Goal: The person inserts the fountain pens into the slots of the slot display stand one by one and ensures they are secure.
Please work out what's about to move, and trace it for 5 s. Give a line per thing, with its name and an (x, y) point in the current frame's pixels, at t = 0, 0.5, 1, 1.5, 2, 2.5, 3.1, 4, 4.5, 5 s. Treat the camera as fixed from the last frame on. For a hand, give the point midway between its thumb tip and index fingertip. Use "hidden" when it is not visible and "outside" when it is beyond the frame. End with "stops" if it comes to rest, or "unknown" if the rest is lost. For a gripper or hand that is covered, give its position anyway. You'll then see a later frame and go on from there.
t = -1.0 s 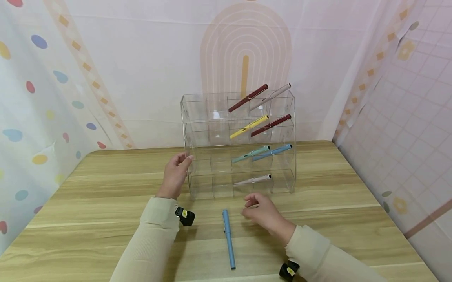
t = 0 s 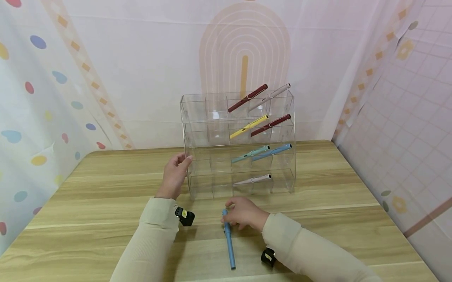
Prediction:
blue fountain pen: (229, 239) (229, 239) (231, 239) (233, 240) (236, 239) (237, 235) (248, 219) (275, 191) (285, 180) (291, 169)
right hand: (213, 213) (211, 216) (212, 219) (215, 218) (215, 217) (218, 209) (233, 190) (271, 166) (285, 159) (296, 155)

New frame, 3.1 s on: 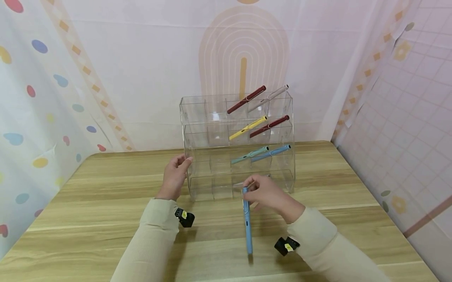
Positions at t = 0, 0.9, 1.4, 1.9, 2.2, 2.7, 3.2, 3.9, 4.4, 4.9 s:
blue fountain pen: (247, 220) (274, 191) (284, 180) (290, 170) (291, 168) (284, 170) (276, 174) (273, 176) stops
right hand: (232, 191) (270, 167) (284, 159) (295, 156) (295, 157) (286, 164) (277, 168) (273, 171) stops

